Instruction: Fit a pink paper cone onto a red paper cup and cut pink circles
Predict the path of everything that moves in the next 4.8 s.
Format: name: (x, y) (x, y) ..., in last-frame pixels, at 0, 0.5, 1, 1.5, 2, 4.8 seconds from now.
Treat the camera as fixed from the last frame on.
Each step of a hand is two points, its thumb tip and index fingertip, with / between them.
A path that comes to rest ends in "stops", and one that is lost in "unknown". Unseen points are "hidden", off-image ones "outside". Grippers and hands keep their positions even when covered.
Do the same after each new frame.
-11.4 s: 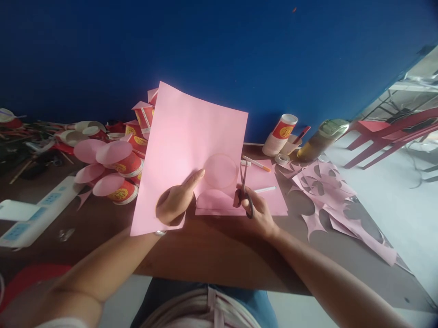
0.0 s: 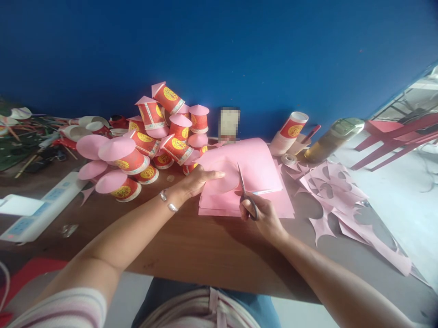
pink paper sheet with a round hole: (244, 165) (243, 165) (242, 168) (242, 169) (242, 169) (241, 179)
left hand: (228, 174)/(217, 175) (224, 173)/(216, 173) (219, 174)/(218, 169) (217, 172)/(222, 164) (217, 172)/(222, 164) (218, 188)/(225, 180)
right hand: (242, 197)/(238, 206) (240, 197)/(242, 214) (240, 198)/(238, 213) (241, 199)/(243, 217) stops

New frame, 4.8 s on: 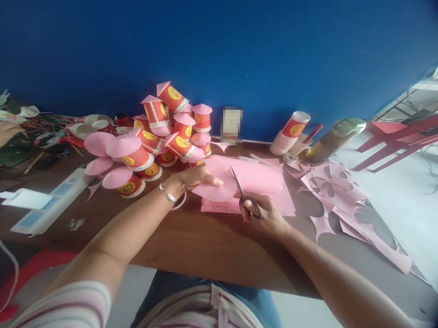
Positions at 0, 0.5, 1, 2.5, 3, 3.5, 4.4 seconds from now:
pink paper sheet with a round hole: (243, 177) (243, 177) (243, 177) hidden (261, 165) (260, 175) (263, 174)
black-handled scissors: (242, 194) (242, 194) (242, 195) (245, 195) (254, 187) (248, 191) (250, 191)
right hand: (243, 199)/(246, 215) (242, 200)/(250, 218) (243, 200)/(250, 217) (245, 200)/(244, 211) (252, 191)/(242, 191) (245, 196)/(237, 193) (248, 195)/(246, 204)

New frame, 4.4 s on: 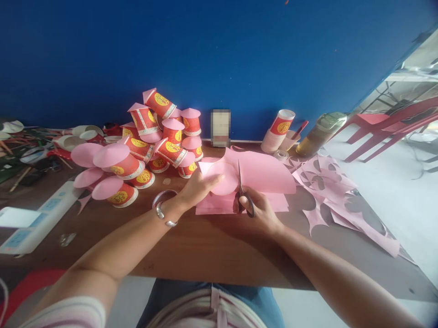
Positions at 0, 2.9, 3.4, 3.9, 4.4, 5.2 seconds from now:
pink paper sheet with a round hole: (252, 173) hidden (246, 174) (241, 168) (234, 162) (233, 176)
black-handled scissors: (241, 190) (239, 189) (240, 190) (238, 194) stops
right hand: (238, 195)/(239, 203) (235, 196)/(230, 196) (236, 196)/(232, 200) (238, 201)/(229, 199) (243, 214)/(230, 206) (238, 203)/(229, 201)

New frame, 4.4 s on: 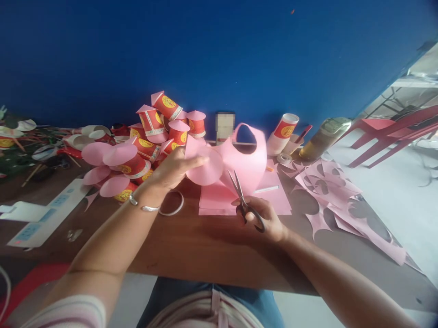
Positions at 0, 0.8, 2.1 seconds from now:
pink paper sheet with a round hole: (238, 164) (237, 177) (238, 178)
left hand: (210, 159)/(210, 152) (225, 175)/(227, 170) (225, 177)/(227, 173)
right hand: (246, 215)/(233, 207) (242, 204)/(232, 202) (245, 201)/(234, 205)

